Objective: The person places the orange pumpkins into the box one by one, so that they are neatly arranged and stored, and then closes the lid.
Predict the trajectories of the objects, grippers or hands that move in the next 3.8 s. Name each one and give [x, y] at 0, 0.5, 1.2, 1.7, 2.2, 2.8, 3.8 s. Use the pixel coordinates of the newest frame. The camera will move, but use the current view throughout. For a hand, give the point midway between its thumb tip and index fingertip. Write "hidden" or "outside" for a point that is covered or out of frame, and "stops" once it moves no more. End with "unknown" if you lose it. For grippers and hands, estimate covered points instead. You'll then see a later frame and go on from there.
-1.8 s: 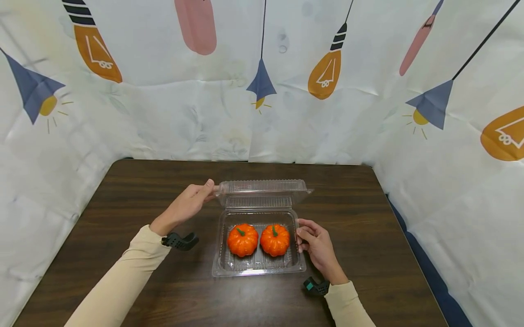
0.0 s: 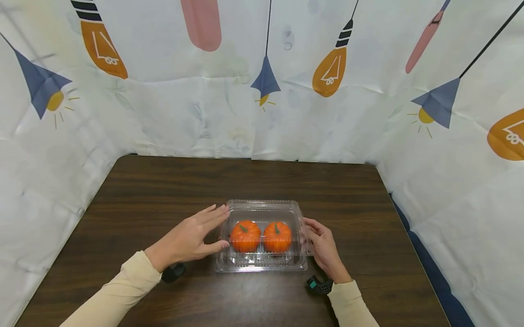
left hand: [220, 231] [221, 241] [222, 246] [222, 247] [216, 238] [212, 268] [213, 275]
right hand: [294, 225] [295, 226] [296, 251] [293, 273] stops

